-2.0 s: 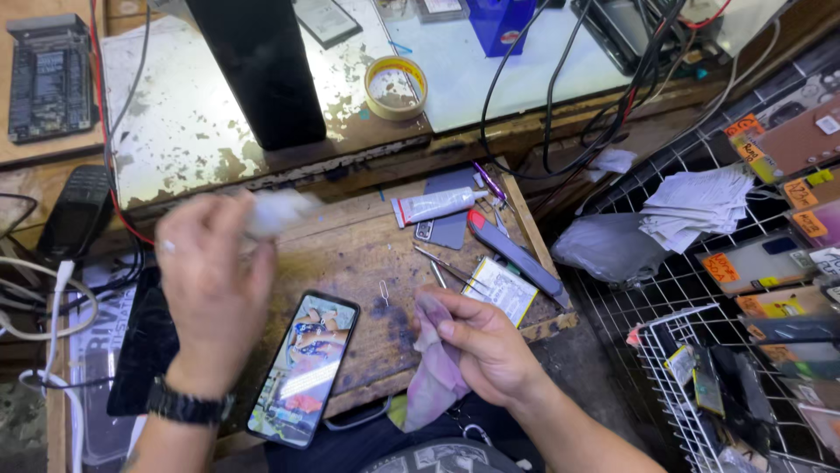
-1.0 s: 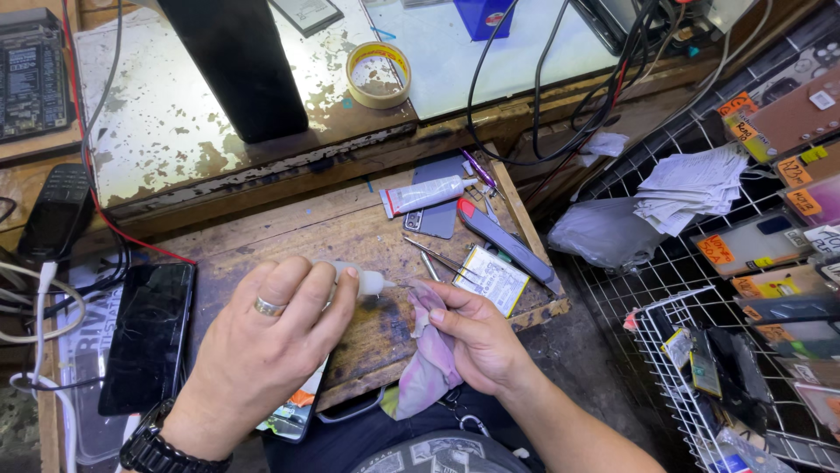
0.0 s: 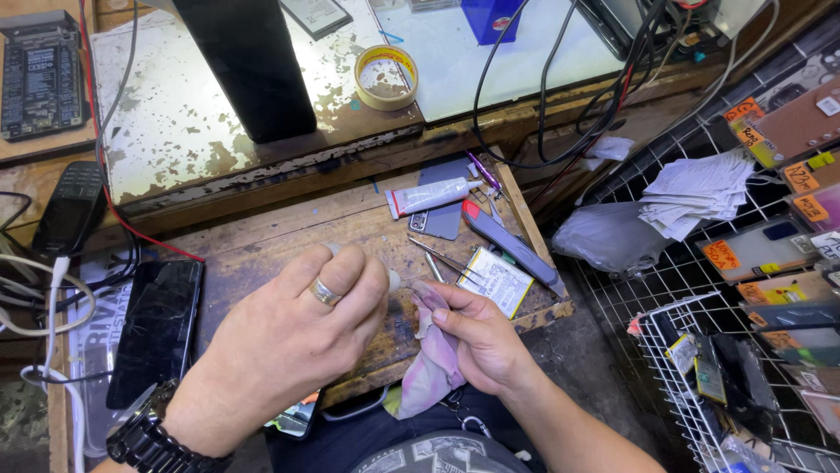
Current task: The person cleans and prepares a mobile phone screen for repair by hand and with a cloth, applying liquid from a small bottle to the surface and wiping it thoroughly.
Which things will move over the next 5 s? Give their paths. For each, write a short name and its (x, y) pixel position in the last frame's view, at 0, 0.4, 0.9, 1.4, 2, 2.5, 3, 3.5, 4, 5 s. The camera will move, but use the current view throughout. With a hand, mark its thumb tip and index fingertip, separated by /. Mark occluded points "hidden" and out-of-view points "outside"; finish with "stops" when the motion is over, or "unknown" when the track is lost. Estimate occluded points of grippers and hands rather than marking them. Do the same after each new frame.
small translucent needle-tip bottle: (364, 268) (346, 245) hidden hidden hidden hidden (116, 159) (170, 134) stops
pink cleaning cloth: (432, 361) (432, 361) (433, 362) (435, 363) (436, 364) (434, 363) (417, 372) (391, 388) (390, 404) (410, 372)
black smartphone with intact screen: (297, 415) (297, 415) (297, 415) (297, 415) (297, 415) (297, 415) (297, 415) (297, 415) (271, 360) (330, 388)
left hand: (352, 321)/(366, 284) (358, 324)/(369, 287) (362, 326)/(375, 280) (368, 326)/(381, 283) (379, 318)/(392, 267) (361, 313)/(367, 280) (157, 168)/(116, 149) (195, 167)/(99, 136) (329, 377)/(273, 325) (373, 428)/(322, 364)
right hand: (437, 315)/(419, 287) (437, 314)/(419, 287) (437, 318)/(418, 287) (439, 319)/(418, 288) (440, 319)/(420, 290) (440, 319)/(420, 291) (417, 360)/(406, 311) (398, 350)/(377, 309) (392, 347)/(360, 303) (419, 393)/(389, 358)

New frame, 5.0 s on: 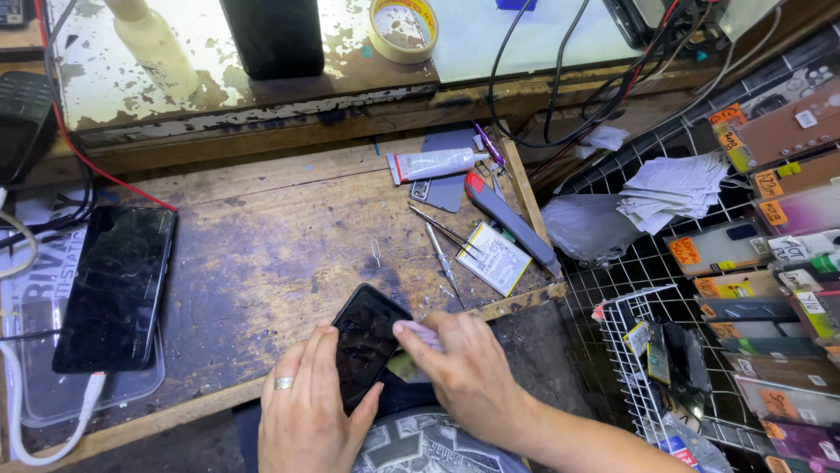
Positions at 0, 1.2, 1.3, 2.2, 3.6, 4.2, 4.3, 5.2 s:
pink cleaning cloth: (420, 336) (418, 333) (423, 345) (425, 347) (417, 320) (425, 339) (438, 347) (439, 329)
black smartphone with intact screen: (360, 347) (355, 347) (362, 344) (364, 349) (332, 360) (359, 378) (381, 376) (391, 331)
left hand: (374, 391)/(327, 324) (375, 391)/(332, 327) (378, 389)/(332, 328) (376, 391)/(334, 330) (372, 381)/(328, 319) (381, 388)/(341, 326) (393, 395)/(354, 333) (384, 377)/(345, 318)
right hand: (426, 358)/(400, 321) (430, 361)/(402, 325) (428, 361)/(400, 325) (429, 360)/(398, 327) (423, 334)/(392, 314) (426, 352)/(397, 327) (446, 367)/(408, 337) (441, 348)/(416, 319)

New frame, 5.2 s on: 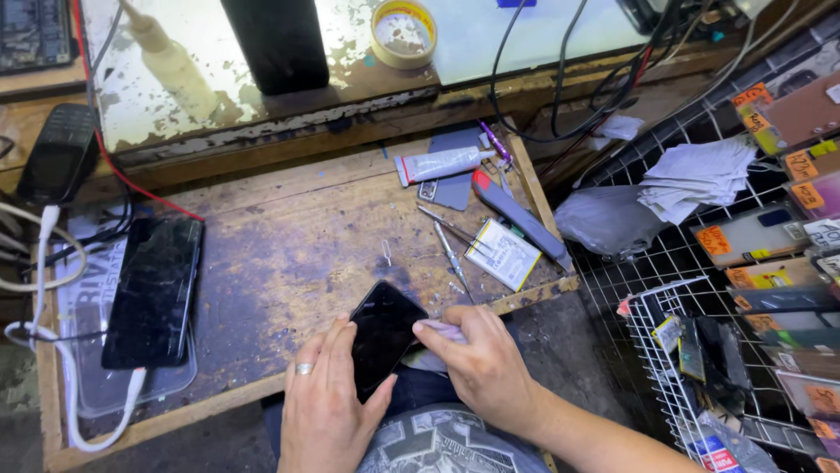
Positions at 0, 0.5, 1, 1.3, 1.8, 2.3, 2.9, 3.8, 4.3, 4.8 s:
pink cleaning cloth: (442, 332) (436, 334) (436, 343) (436, 347) (427, 328) (442, 340) (440, 316) (426, 349) (429, 332) (417, 354)
right hand: (445, 352)/(418, 322) (436, 350)/(412, 324) (435, 356)/(411, 328) (436, 357)/(412, 329) (433, 356)/(409, 328) (442, 353)/(417, 324) (449, 345)/(423, 310) (430, 362)/(405, 335) (430, 354)/(412, 324) (418, 361)/(397, 337)

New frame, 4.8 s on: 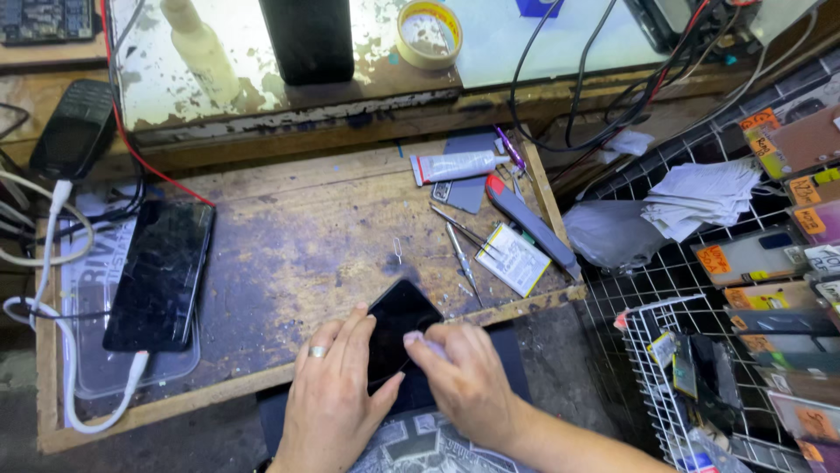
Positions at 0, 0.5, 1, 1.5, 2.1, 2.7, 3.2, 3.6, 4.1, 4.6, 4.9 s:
pink cleaning cloth: (427, 346) (421, 344) (432, 310) (425, 320) (428, 299) (426, 303) (430, 316) (424, 307) (407, 335) (426, 295) (446, 328)
left hand: (395, 378)/(365, 313) (397, 378)/(367, 313) (399, 382)/(369, 320) (396, 379)/(372, 323) (397, 382)/(373, 330) (398, 384)/(376, 334) (399, 386)/(376, 342) stops
right hand: (426, 353)/(408, 328) (426, 347)/(408, 319) (434, 334)/(416, 303) (426, 335)/(406, 308) (426, 327)/(406, 297) (429, 334)/(405, 301) (429, 333)/(404, 297) (429, 333)/(404, 301) (412, 340)/(385, 307) (430, 318)/(407, 284) (455, 341)/(429, 305)

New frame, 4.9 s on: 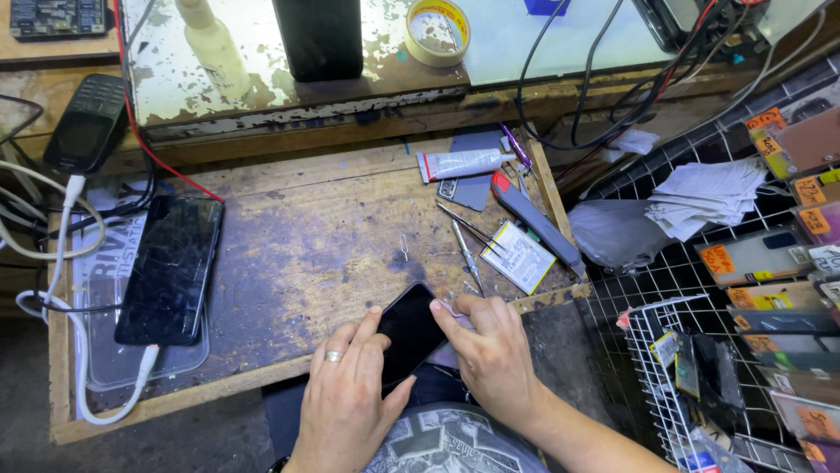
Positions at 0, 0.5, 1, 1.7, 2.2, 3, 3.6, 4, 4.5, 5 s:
pink cleaning cloth: (451, 328) (409, 324) (431, 301) (422, 337) (453, 346) (454, 341) (451, 345) (445, 309) (451, 313) (493, 333)
left hand: (408, 386)/(385, 343) (407, 387)/(387, 345) (408, 385)/(385, 346) (409, 382)/(384, 344) (411, 382)/(383, 348) (410, 381)/(382, 347) (408, 384)/(383, 347) (408, 385)/(383, 347) (408, 386)/(385, 346) (393, 399)/(383, 361)
right hand: (460, 341)/(435, 305) (421, 342)/(397, 311) (428, 328)/(407, 296) (436, 354)/(414, 323) (460, 362)/(439, 335) (459, 344)/(437, 319) (466, 348)/(446, 325) (454, 327)/(426, 299) (452, 331)/(427, 303) (498, 316)/(478, 281)

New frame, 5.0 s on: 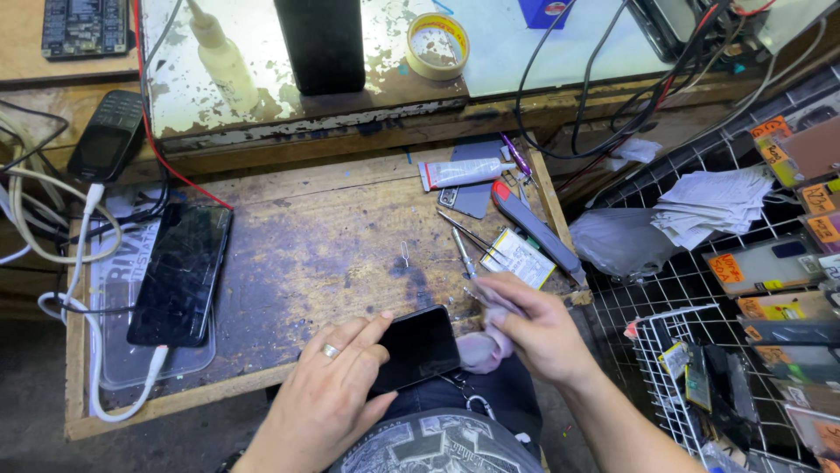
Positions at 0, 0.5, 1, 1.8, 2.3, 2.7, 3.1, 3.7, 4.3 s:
pink cleaning cloth: (488, 338) (455, 347) (424, 367) (425, 349) (427, 345) (419, 359) (411, 372) (405, 374) (354, 350)
black smartphone with intact screen: (404, 352) (394, 354) (344, 302) (364, 323) (374, 330) (373, 331) (374, 335) (369, 328) (367, 320)
left hand: (389, 401)/(379, 363) (361, 400)/(377, 337) (341, 333)/(323, 288) (331, 310)/(349, 287) (348, 312)/(363, 299) (346, 309)/(363, 302) (342, 308)/(363, 302) (337, 303)/(359, 303) (329, 300)/(360, 300)
right hand: (494, 321)/(473, 287) (434, 329)/(414, 304) (419, 333)/(408, 301) (406, 342)/(412, 333) (399, 319)/(411, 312) (391, 329)/(406, 326) (377, 342)/(389, 338) (372, 335)/(381, 337) (354, 340)/(361, 331)

